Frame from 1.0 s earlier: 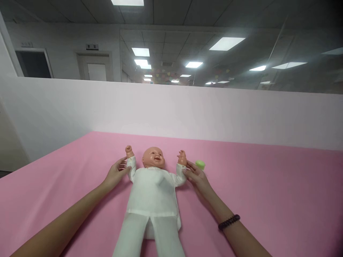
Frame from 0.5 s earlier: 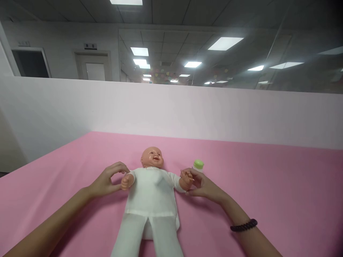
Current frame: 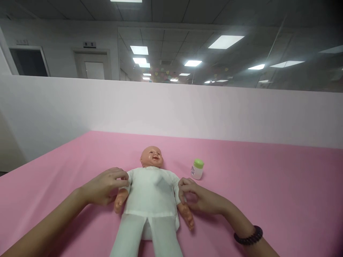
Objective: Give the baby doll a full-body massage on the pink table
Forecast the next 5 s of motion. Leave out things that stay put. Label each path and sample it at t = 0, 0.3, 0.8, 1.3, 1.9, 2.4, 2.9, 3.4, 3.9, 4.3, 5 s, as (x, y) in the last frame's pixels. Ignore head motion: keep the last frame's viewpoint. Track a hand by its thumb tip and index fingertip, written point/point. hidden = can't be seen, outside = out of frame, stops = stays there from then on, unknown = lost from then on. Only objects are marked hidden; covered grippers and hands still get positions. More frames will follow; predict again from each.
left hand: (116, 193)/(126, 191) (117, 198)/(120, 200) (118, 188)/(126, 179) (127, 162)/(122, 155) (130, 164)/(131, 160) (130, 163)/(131, 160) (120, 161)/(120, 157) (116, 194)/(117, 194) (116, 205)/(122, 198) (120, 198)/(120, 191) (121, 160)/(117, 154)
right hand: (189, 206)/(183, 203) (192, 205)/(185, 204) (188, 198)/(178, 188) (178, 167)/(175, 167) (177, 167)/(178, 162) (177, 166)/(177, 161) (189, 162)/(193, 154) (196, 203)/(188, 192) (191, 223)/(182, 210) (192, 209)/(183, 196) (184, 161)/(187, 162)

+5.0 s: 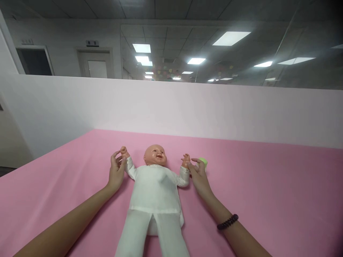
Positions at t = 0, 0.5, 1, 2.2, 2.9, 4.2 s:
left hand: (125, 157)/(120, 152) (130, 161)/(124, 149) (132, 162)/(126, 150) (131, 165)/(131, 158) (121, 158)/(118, 154) (104, 169)/(107, 170)
right hand: (188, 160)/(191, 160) (180, 166)/(182, 156) (178, 167)/(182, 159) (178, 168)/(179, 160) (190, 163)/(196, 160) (212, 197)/(210, 189)

